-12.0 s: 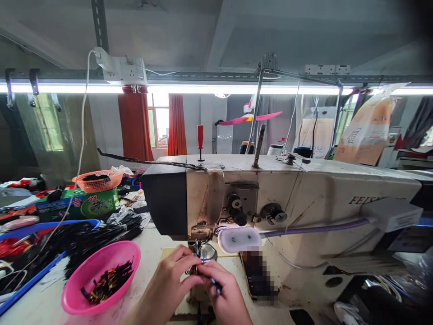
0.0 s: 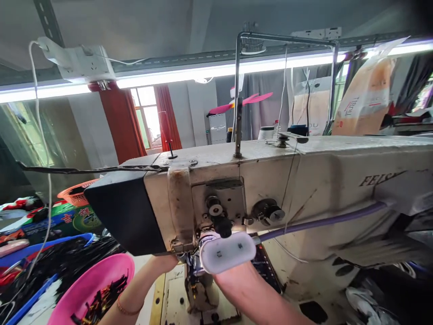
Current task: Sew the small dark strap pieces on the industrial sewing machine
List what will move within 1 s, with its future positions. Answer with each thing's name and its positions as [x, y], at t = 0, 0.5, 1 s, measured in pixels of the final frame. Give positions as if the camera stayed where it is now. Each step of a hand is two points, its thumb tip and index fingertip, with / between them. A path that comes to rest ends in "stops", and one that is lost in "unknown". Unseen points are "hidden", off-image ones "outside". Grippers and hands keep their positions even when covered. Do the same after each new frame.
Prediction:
right hand: [220, 233]/[198, 237] [216, 254]/[205, 251] [200, 302]/[186, 289]

